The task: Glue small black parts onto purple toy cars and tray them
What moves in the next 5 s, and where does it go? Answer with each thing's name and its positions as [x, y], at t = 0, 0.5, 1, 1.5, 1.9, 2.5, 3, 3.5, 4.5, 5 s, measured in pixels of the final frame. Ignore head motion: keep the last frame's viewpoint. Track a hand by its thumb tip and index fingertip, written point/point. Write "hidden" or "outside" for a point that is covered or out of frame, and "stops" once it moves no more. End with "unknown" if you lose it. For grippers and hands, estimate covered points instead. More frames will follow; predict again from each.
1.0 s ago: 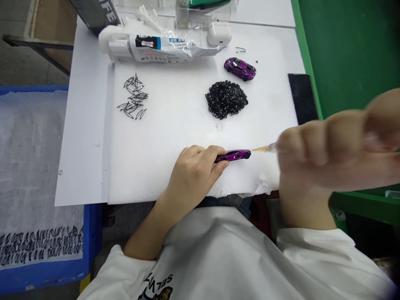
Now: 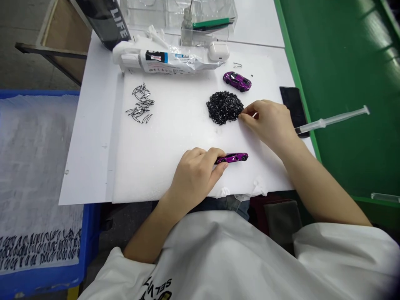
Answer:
purple toy car: [227, 158] [227, 158] [227, 158] [228, 158] [228, 158] [229, 158] [229, 158] [228, 157] [228, 168] [228, 168]
tiny black plastic part: [239, 116] [242, 125] [244, 119] [245, 120] [243, 118] [252, 129] hidden hidden hidden hidden
left hand: [224, 163]/[223, 157] [224, 163]/[223, 157] [224, 163]/[223, 157] [224, 163]/[223, 157] [225, 163]/[223, 157] [222, 163]/[224, 158] [222, 162]/[223, 157] [221, 161]/[223, 157] [205, 215]/[208, 217] [209, 199]/[211, 199]
right hand: [243, 116]/[241, 118] [249, 124]/[243, 126] [249, 121]/[244, 122] [254, 119]/[244, 119] [247, 119]/[248, 124] [254, 130]/[249, 135] [234, 162]/[230, 164] [233, 162]/[229, 165] [151, 118]/[160, 113] [152, 114]/[153, 112]

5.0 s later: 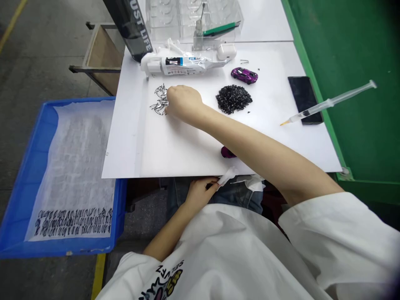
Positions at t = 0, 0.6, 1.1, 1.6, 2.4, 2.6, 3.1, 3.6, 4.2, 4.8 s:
purple toy car: [230, 152] [230, 152] [230, 152] [230, 152] [239, 149] [239, 144] stops
white wiping cloth: [227, 176] [224, 198] [227, 191] [226, 189] [229, 172] stops
thin black trim piece: hidden [238, 208] [240, 194] [239, 194] [245, 138] [244, 135] [246, 133] [243, 134] [243, 135] hidden
left hand: [219, 183]/[221, 184] [233, 208]/[231, 205] [242, 200]/[236, 199] [238, 193]/[226, 199] [229, 152]/[237, 139] [230, 149]/[234, 138] [240, 135]/[245, 131] [232, 141]/[237, 137] [231, 142]/[236, 139] [231, 143]/[239, 139]
right hand: [170, 107]/[170, 105] [245, 206]/[254, 209] [244, 196]/[241, 195] [243, 192]/[241, 194] [254, 137]/[251, 137] [254, 133]/[251, 134] [253, 133]/[251, 133] [262, 128]/[256, 128] [262, 128]/[255, 132] [261, 129]/[252, 133]

